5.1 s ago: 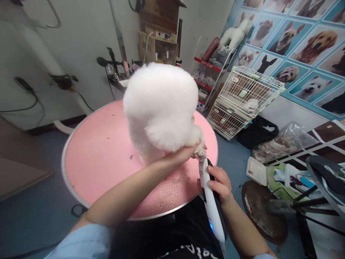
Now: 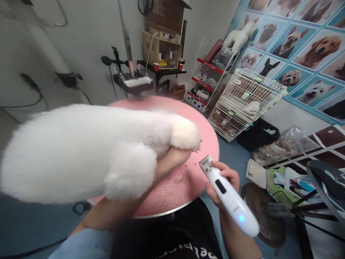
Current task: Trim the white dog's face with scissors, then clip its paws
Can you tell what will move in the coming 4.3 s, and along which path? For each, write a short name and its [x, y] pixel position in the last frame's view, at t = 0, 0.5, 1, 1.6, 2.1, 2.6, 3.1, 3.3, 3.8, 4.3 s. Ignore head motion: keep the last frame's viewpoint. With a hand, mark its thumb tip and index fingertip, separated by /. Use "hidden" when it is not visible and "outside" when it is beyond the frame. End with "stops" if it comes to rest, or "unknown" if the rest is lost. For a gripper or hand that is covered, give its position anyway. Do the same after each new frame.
white and black electric clipper: [229, 195] [212, 210] [222, 191] [223, 205] [217, 203] [210, 201] [219, 203] [216, 201] [218, 191] [215, 199]
fluffy white dog: hidden hidden [140, 144] [125, 135] [119, 124] [128, 120] [133, 115] [135, 116] [136, 115] [142, 115]
right hand: [208, 182]/[222, 174] [198, 193]/[202, 196] [200, 192]/[203, 180] [200, 196]/[211, 190] unknown

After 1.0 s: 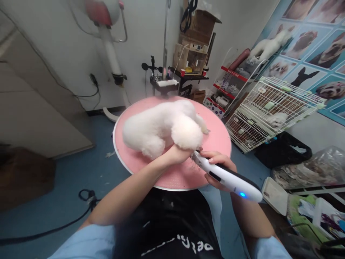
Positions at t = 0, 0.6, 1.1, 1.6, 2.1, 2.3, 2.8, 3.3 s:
white and black electric clipper: [226, 177] [225, 190] [219, 186] [213, 183] [221, 183] [219, 181] [223, 177] [218, 180]
fluffy white dog: [163, 127] [154, 117] [153, 107] [159, 106] [162, 104] [163, 104] [164, 105] [168, 105]
left hand: [201, 145]/[200, 150] [196, 131]/[194, 136] [195, 128]/[193, 135] [197, 135]/[197, 141] [198, 136]/[199, 140] [198, 138]/[200, 141] [198, 136]/[201, 139] [199, 139]/[201, 142]
right hand: [206, 176]/[210, 163] [205, 180]/[215, 173] unknown

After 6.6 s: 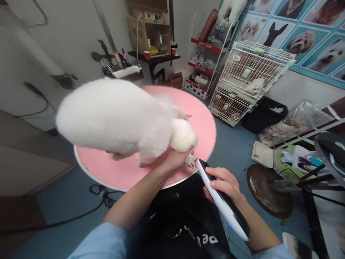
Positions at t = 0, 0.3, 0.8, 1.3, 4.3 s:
white and black electric clipper: [223, 199] [227, 175] [223, 161] [215, 184] [211, 192]
fluffy white dog: hidden [135, 122] [130, 121] [129, 118] [141, 107]
right hand: [204, 189]/[209, 188] [208, 180]/[209, 168] [209, 170]/[210, 155] [197, 185]/[209, 170] [194, 176]/[205, 176]

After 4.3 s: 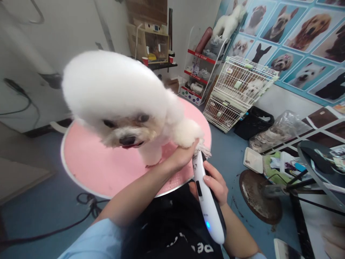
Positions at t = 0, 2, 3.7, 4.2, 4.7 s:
white and black electric clipper: [208, 198] [210, 193] [182, 179] [191, 162] [184, 177]
fluffy white dog: [140, 112] [144, 112] [156, 127] [142, 131] [119, 139]
left hand: [200, 137]/[200, 142] [203, 135]/[206, 138] [188, 151]/[185, 159] unknown
right hand: [191, 182]/[203, 181] [201, 180]/[201, 179] [182, 186]/[180, 179] [191, 154]/[185, 159] [184, 161]/[169, 173]

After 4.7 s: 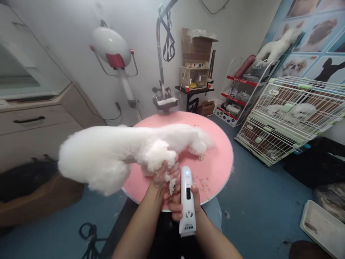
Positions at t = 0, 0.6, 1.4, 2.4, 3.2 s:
white and black electric clipper: [187, 201] [180, 189] [200, 170] [197, 180] [194, 194]
fluffy white dog: [143, 147] [137, 146] [131, 145] [127, 142] [124, 143]
right hand: [192, 184]/[175, 190] [173, 191]/[173, 187] [190, 170]/[190, 168] [180, 180]/[193, 173] [177, 192]/[191, 180]

